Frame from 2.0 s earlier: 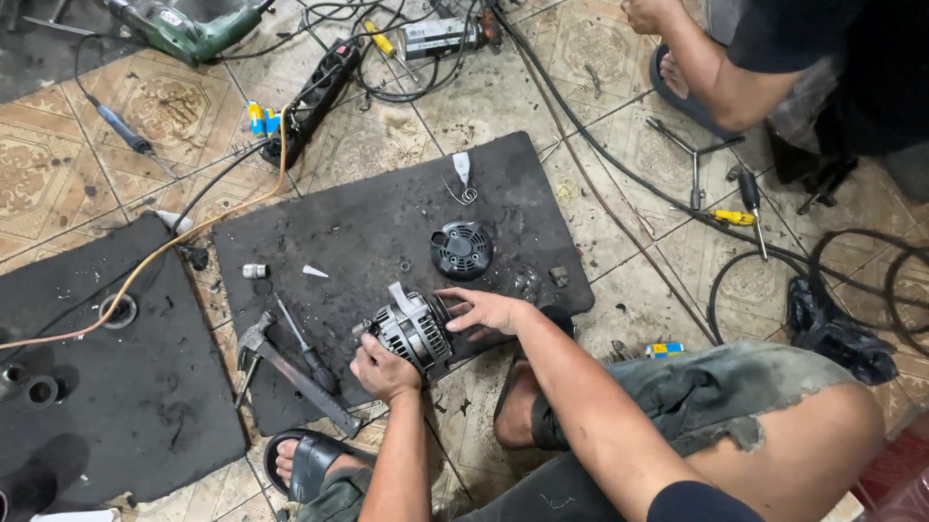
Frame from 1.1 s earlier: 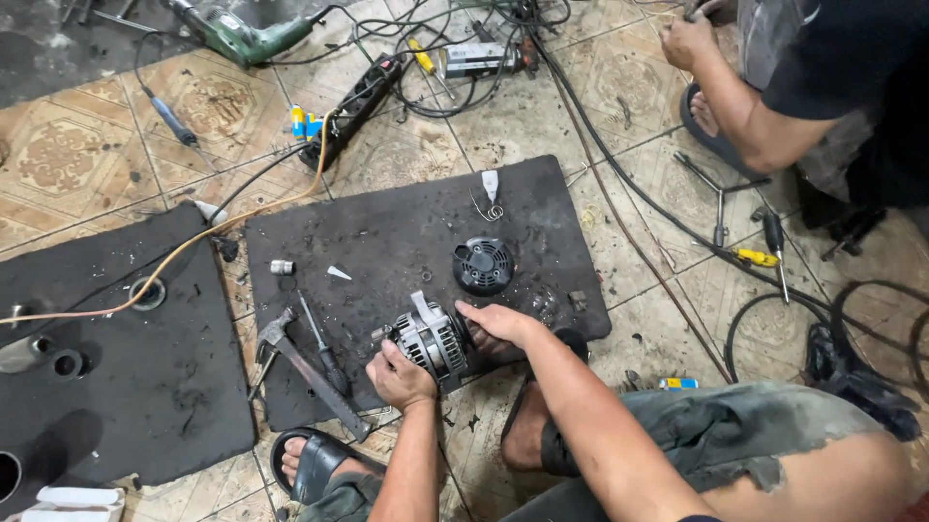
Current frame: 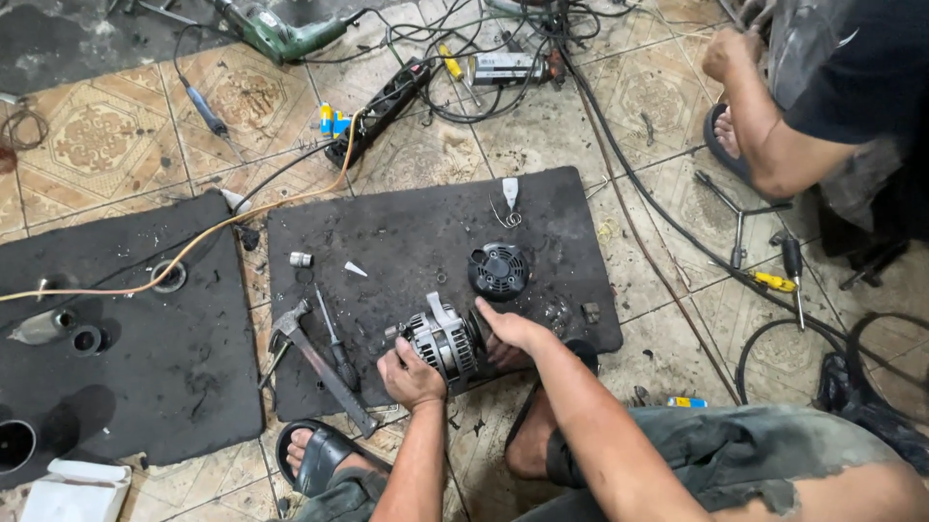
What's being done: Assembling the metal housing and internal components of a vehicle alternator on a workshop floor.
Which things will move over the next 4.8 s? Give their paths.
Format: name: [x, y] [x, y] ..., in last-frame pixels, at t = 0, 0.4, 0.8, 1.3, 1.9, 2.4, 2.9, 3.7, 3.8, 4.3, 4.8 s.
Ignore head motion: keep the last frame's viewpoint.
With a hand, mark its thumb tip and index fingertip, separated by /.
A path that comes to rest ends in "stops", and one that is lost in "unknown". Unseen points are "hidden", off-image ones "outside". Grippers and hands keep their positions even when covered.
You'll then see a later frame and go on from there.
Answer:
left hand: [406, 352]/[399, 346] [403, 352]/[399, 351] [405, 354]/[397, 349] [406, 356]/[396, 349] [407, 361]/[400, 353] [401, 353]/[408, 366] [397, 353]/[406, 369] [397, 353]/[406, 368] [396, 353]/[405, 367] [397, 348]/[406, 365] [395, 346]/[403, 360]
right hand: [478, 300]/[484, 346] [474, 335]/[474, 318] [470, 306]/[470, 322] [495, 344]/[488, 348] [526, 361]/[499, 361] [523, 358]/[496, 366] [504, 356]/[484, 364] [489, 347]/[476, 341] [488, 346]/[474, 335] [491, 331]/[481, 344] [499, 345]/[481, 344]

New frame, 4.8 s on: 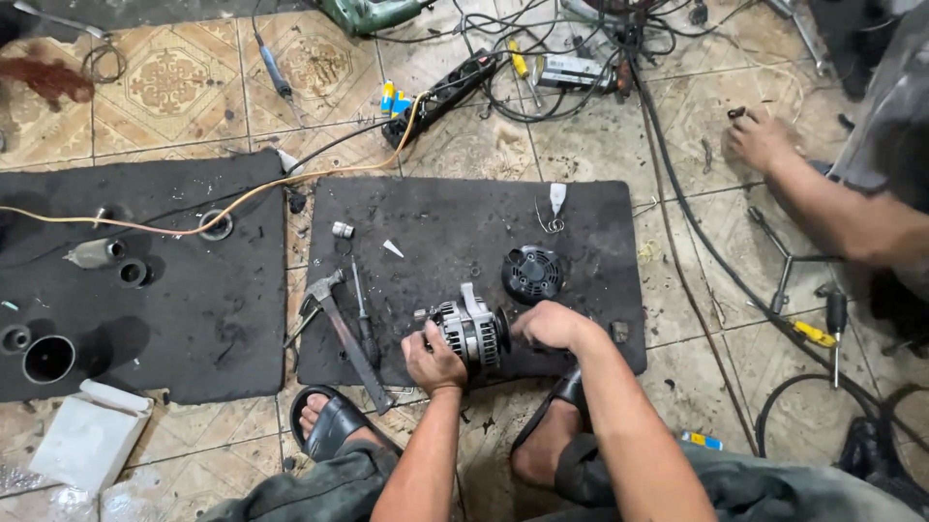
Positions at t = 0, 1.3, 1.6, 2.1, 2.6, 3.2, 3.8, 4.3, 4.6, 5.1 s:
right hand: [532, 341]/[513, 337] [520, 340]/[497, 320] [517, 361]/[513, 365] [507, 323]/[505, 305] [501, 313]/[513, 336] [505, 309]/[516, 332] [504, 305]/[513, 326] [500, 295]/[513, 323] [500, 285]/[505, 325] [517, 304]/[515, 325]

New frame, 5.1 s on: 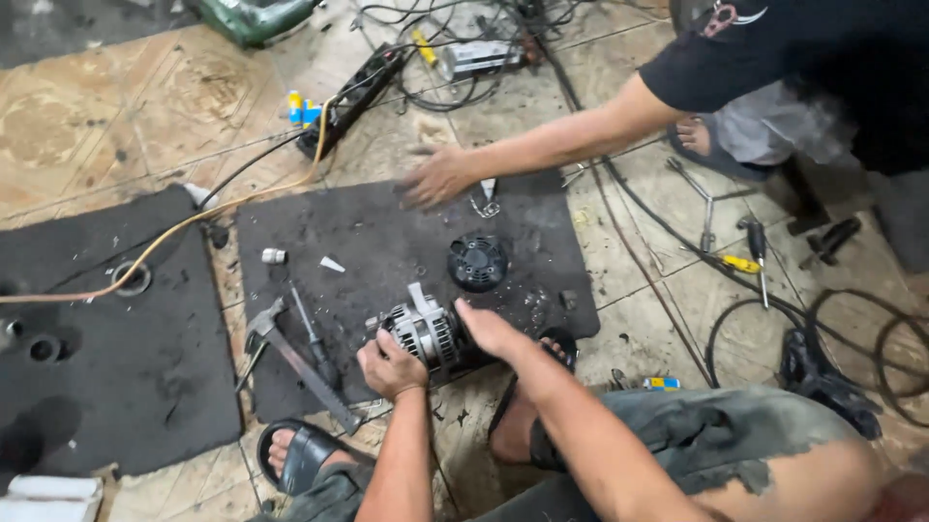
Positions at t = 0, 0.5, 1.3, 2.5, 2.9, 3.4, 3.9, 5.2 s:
silver vehicle alternator: [424, 332] [427, 332] [427, 333] [430, 350] [429, 350] [427, 349] [432, 349] [457, 348]
left hand: [380, 331]/[391, 348] [380, 331]/[394, 347] [383, 337]/[392, 342] [384, 351]/[397, 367] [385, 352]/[399, 368] [384, 352]/[399, 367] [377, 351]/[394, 363] [400, 356]/[393, 349]
right hand: [460, 298]/[464, 317] [461, 276]/[464, 317] [459, 298]/[478, 327] [470, 322]/[481, 354] [457, 306]/[469, 337] [453, 299]/[479, 331] [444, 308]/[457, 319] [474, 307]/[470, 293]

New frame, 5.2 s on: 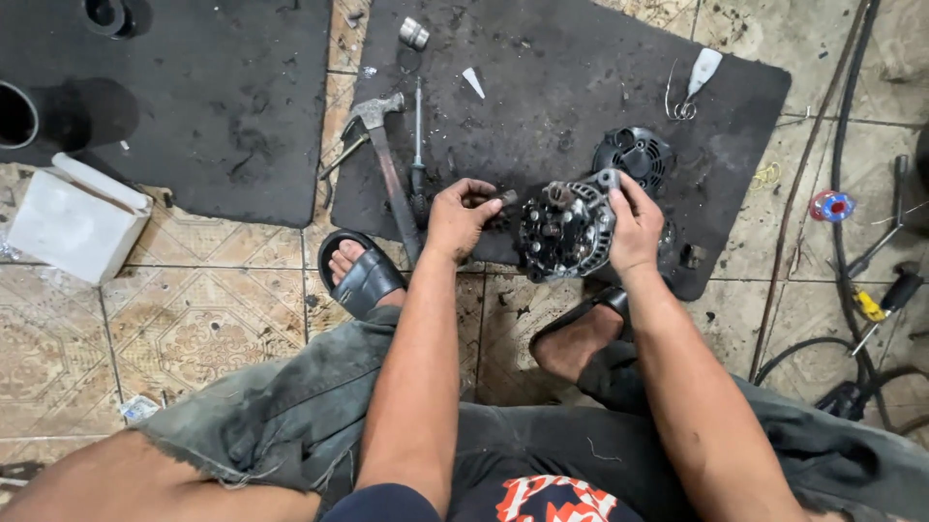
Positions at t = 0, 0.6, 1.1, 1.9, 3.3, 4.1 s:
silver vehicle alternator: [566, 228] [561, 227] [536, 217] [537, 196] [532, 211] [538, 209]
left hand: [495, 204]/[490, 191] [503, 201]/[507, 190] [495, 206]/[496, 205] [501, 173]/[494, 192] [497, 194]/[491, 213] [504, 186]/[495, 212]
right hand: [615, 194]/[616, 175] [605, 194]/[609, 173] [558, 178]/[574, 161] [595, 182]/[582, 160] [595, 208]/[579, 244] [605, 171]/[574, 199]

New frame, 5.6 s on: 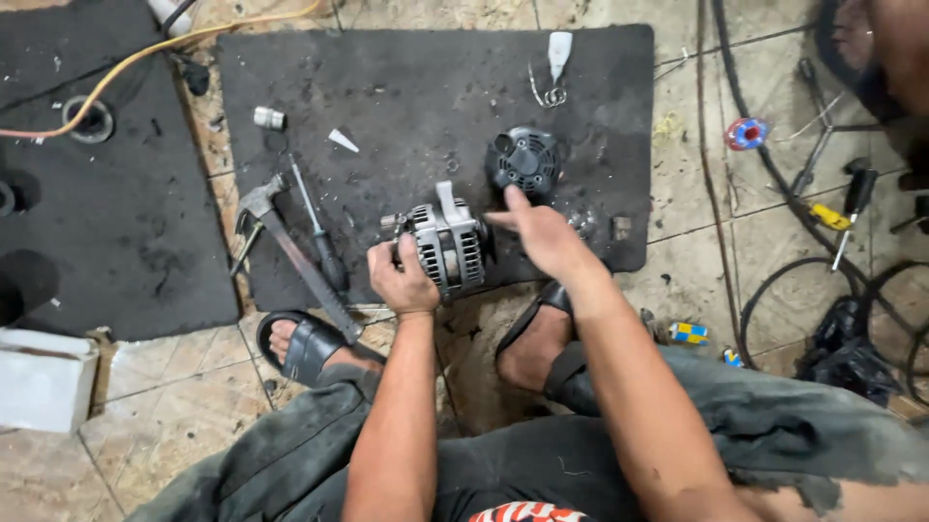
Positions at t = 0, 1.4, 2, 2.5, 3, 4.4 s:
right hand: [511, 189]/[493, 222] [492, 235]/[499, 270] [497, 222]/[500, 268] [487, 214]/[490, 246] [496, 186]/[480, 212] [498, 183]/[495, 221]

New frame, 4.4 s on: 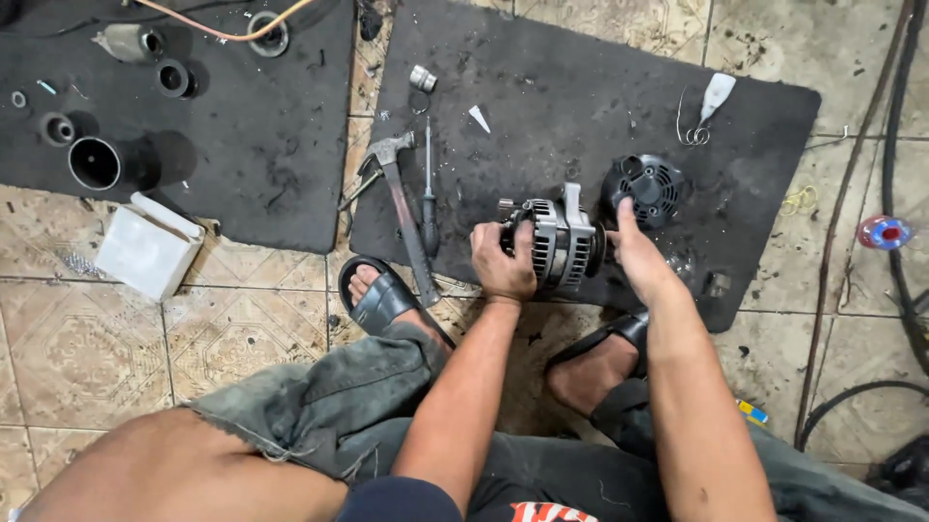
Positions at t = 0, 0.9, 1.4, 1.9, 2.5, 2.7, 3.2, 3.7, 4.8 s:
dark sandpaper strip: hidden hidden hidden hidden [510, 209] [511, 192] [485, 157] [532, 179] [543, 193]
left hand: [534, 223]/[514, 235] [531, 212]/[509, 225] [533, 207]/[512, 222] [503, 219]/[501, 212] [505, 215]/[505, 196] [502, 199]/[503, 176] [475, 123]/[462, 83] [492, 134]/[481, 102] [534, 159]/[525, 114]
right hand: [626, 198]/[598, 234] [616, 216]/[604, 237] [608, 218]/[603, 250] [604, 227]/[603, 240] [627, 220]/[641, 209] [632, 201]/[651, 179] [509, 199]/[497, 162] [528, 216]/[538, 174] [565, 225]/[582, 169]

